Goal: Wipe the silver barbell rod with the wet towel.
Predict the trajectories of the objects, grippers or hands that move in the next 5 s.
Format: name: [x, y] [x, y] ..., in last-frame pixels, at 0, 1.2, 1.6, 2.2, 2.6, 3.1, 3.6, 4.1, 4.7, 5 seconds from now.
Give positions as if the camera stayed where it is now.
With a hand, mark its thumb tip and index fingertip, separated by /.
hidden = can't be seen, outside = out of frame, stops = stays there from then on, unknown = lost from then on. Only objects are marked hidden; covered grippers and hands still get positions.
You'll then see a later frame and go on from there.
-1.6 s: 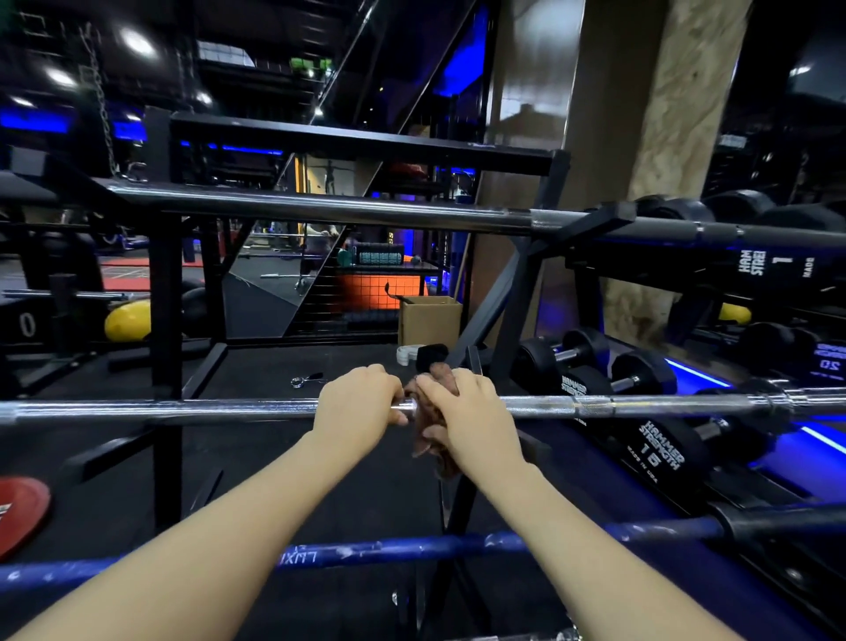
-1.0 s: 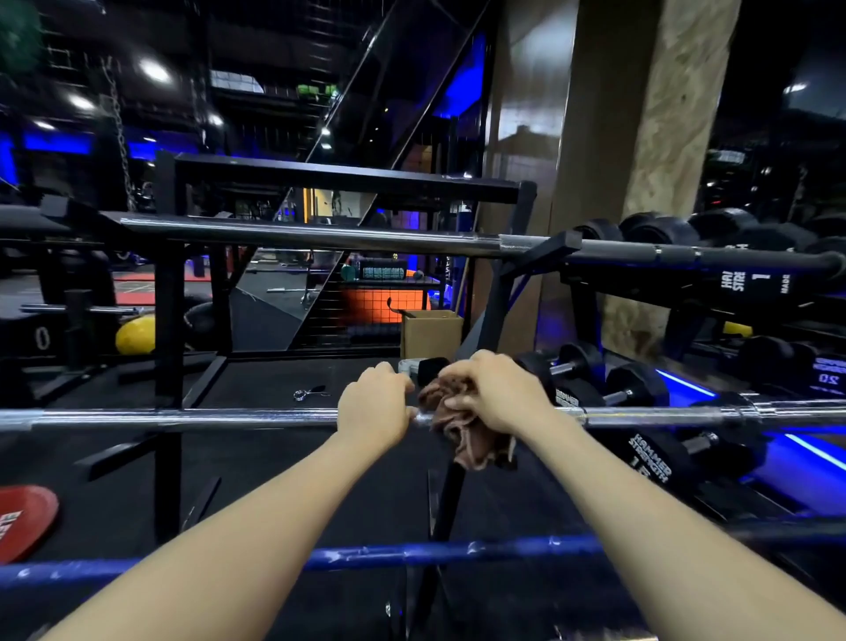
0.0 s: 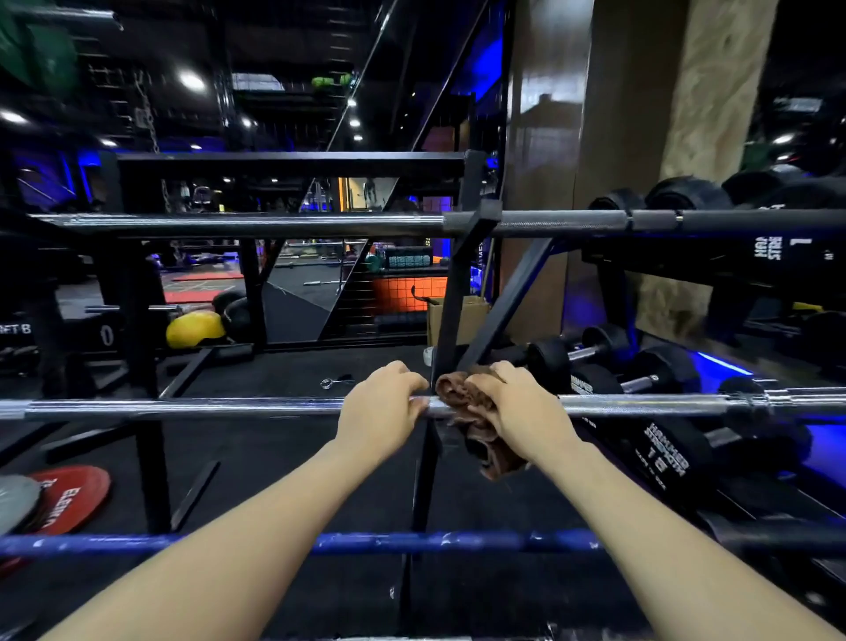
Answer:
brown towel: [478, 419] [486, 423] [480, 408] [485, 403] [481, 417] [487, 415] [490, 415] [496, 409] [493, 417] [503, 415]
left hand: [429, 390]/[430, 377] [456, 418]/[453, 394] [457, 424]/[452, 400] [460, 422]/[448, 387] [457, 421]/[451, 385] [457, 423]/[451, 390] stops
right hand: [469, 401]/[466, 375] [475, 371]/[487, 374] [491, 406]/[489, 392] [469, 413]/[484, 390] [479, 372]/[487, 375] [484, 366]/[493, 371] [488, 369]/[498, 375] [482, 397]/[496, 384] [489, 384]/[501, 383] [501, 375]/[506, 376]

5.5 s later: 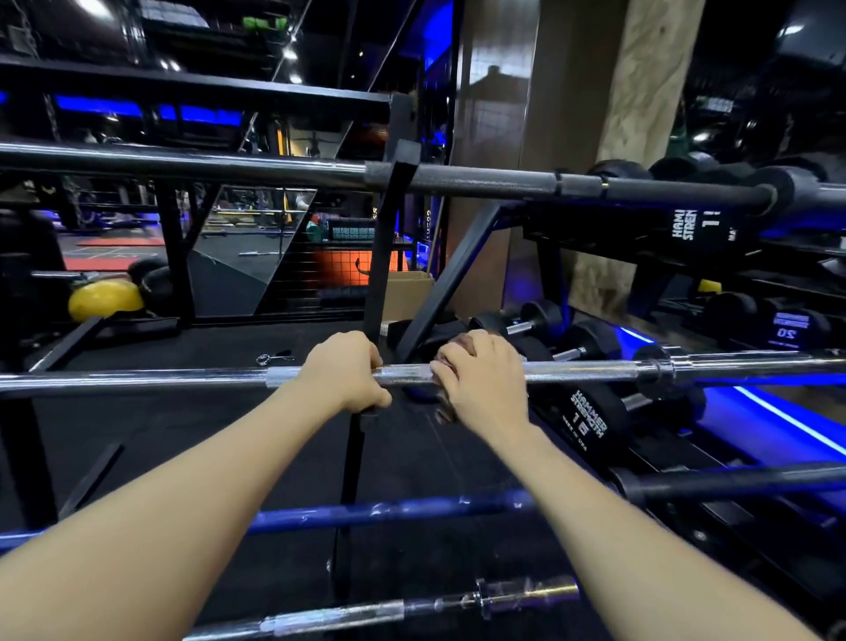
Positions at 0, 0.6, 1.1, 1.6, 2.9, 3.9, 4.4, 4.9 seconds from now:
brown towel: [456, 377] [471, 353] [460, 373] [434, 380] [449, 367] [456, 364] [478, 380] [475, 378]
left hand: [385, 394]/[381, 360] [384, 389]/[383, 358] [388, 391]/[385, 362] [386, 389]/[380, 368] [388, 391]/[385, 359] [390, 390]/[389, 367] [423, 370]/[428, 365] [431, 374]/[429, 365]
right hand: [439, 363]/[448, 370] [488, 334]/[474, 294] [455, 356]/[459, 337] [411, 343]/[426, 348] [456, 348]/[463, 351] [460, 335]/[465, 341] [467, 338]/[475, 350] [472, 343]/[482, 353]

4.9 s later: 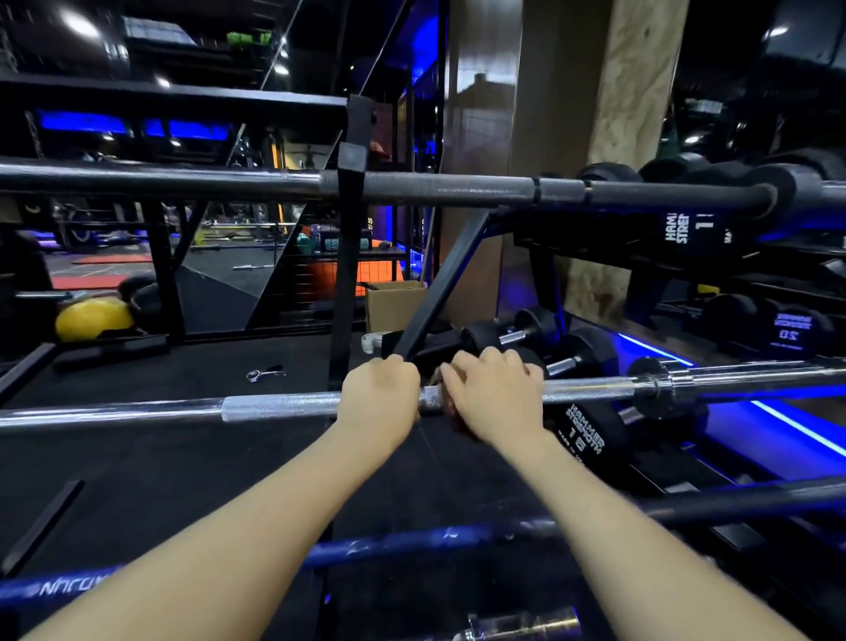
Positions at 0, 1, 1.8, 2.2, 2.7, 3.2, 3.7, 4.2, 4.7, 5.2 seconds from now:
brown towel: [453, 399] [477, 395] [495, 375] [566, 393] [571, 393] [589, 389] [569, 390] [572, 387] [594, 380] [582, 394]
left hand: [405, 396]/[403, 386] [404, 397]/[402, 383] [409, 403]/[403, 386] [405, 397]/[400, 393] [408, 403]/[398, 392] [482, 388]/[471, 366] [492, 390]/[491, 381] [498, 384]/[497, 374] [501, 387]/[499, 375] [509, 392]/[495, 381]
right hand: [449, 361]/[461, 371] [481, 362]/[492, 372] [502, 364]/[508, 374] [559, 361]/[567, 372] [565, 369]/[560, 369] [579, 374]/[574, 364] [582, 341]/[571, 356] [568, 369]/[571, 361] [556, 412]/[567, 385] [558, 348]/[570, 374]

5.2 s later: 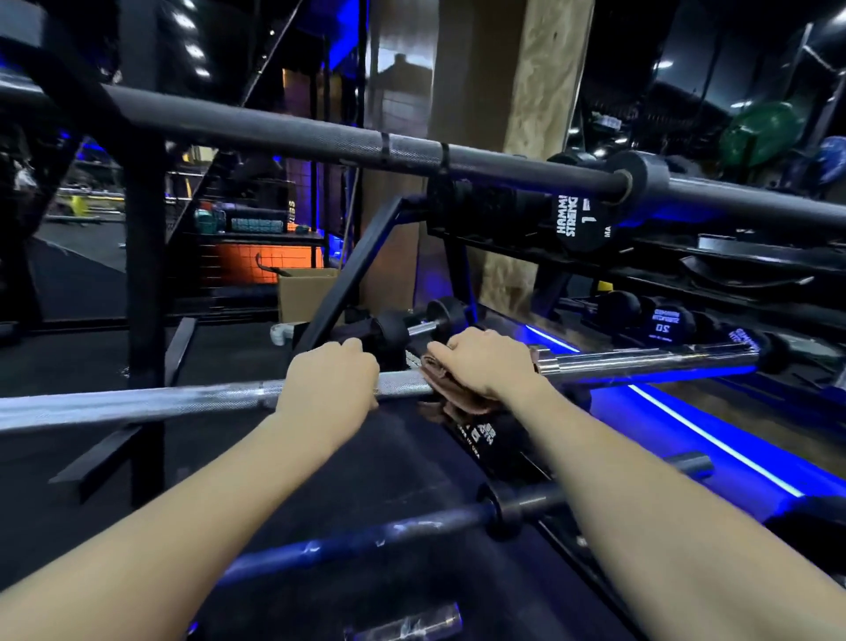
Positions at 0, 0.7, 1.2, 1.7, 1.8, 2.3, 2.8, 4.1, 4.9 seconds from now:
brown towel: [459, 386] [467, 367] [456, 376] [488, 382] [499, 401] [558, 356] [508, 352] [565, 396] [547, 462]
left hand: [375, 385]/[362, 374] [377, 387]/[365, 377] [369, 394]/[357, 379] [392, 393]/[383, 370] [413, 382]/[410, 358] [461, 390]/[449, 361] [454, 371]/[452, 360] [517, 353]/[520, 358] [549, 356]/[525, 359]
right hand: [436, 337]/[450, 364] [444, 385]/[449, 357] [435, 374]/[448, 351] [513, 424]/[483, 384] [526, 441]/[496, 398] [563, 356]/[591, 307] [509, 339]/[502, 313] [564, 412]/[561, 367] [544, 439]/[558, 417]

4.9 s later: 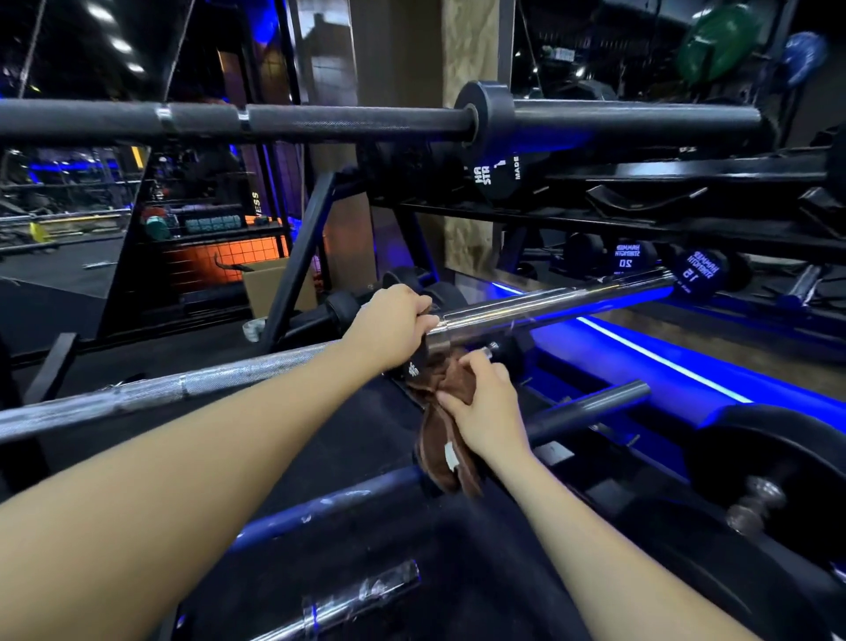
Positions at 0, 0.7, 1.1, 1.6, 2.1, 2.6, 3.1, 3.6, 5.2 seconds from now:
brown towel: [446, 416] [489, 392] [483, 316] [543, 312] [594, 305] [632, 306] [557, 332] [479, 350] [640, 329]
left hand: [433, 312]/[415, 319] [430, 300]/[429, 307] [446, 357]/[420, 329] [448, 357]/[422, 311] [537, 299]/[526, 279] [553, 313]/[536, 287] [486, 297]/[486, 282] [443, 311]/[436, 288] [566, 296]/[559, 281]
right hand: [441, 395]/[455, 371] [484, 369]/[483, 344] [442, 297]/[432, 287] [505, 284]/[500, 286] [576, 271]/[570, 269] [656, 265]/[662, 265] [556, 307]/[562, 285] [468, 355]/[459, 324] [653, 305]/[663, 293]

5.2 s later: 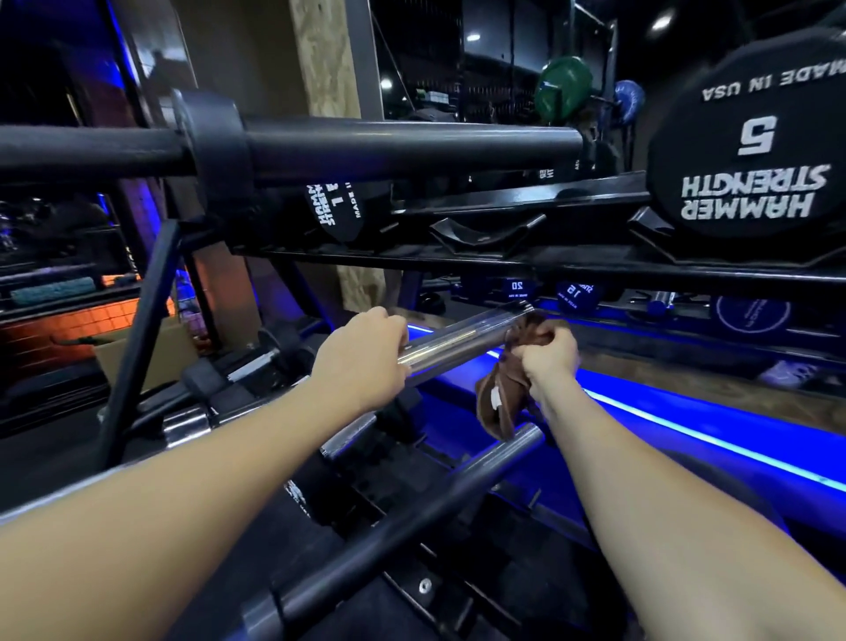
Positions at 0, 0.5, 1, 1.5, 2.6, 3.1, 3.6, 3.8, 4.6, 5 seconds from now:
brown towel: [512, 377] [407, 449] [295, 537] [233, 616] [361, 540] [380, 463] [280, 429] [213, 463] [319, 404] [422, 360]
left hand: [412, 358]/[403, 339] [319, 389]/[325, 364] [193, 442]/[222, 404] [202, 515]/[203, 525] [283, 476]/[300, 460] [341, 389]/[334, 379] [261, 443]/[230, 387] [201, 494]/[180, 412] [255, 443]/[187, 433] [381, 400]/[362, 350]
right hand: [521, 347]/[527, 333] [408, 425]/[418, 394] [295, 496]/[295, 448] [237, 547]/[207, 454] [409, 449]/[398, 423] [340, 500]/[333, 372] [268, 406]/[282, 362] [216, 479]/[214, 396] [354, 427]/[330, 379] [432, 414]/[429, 332]

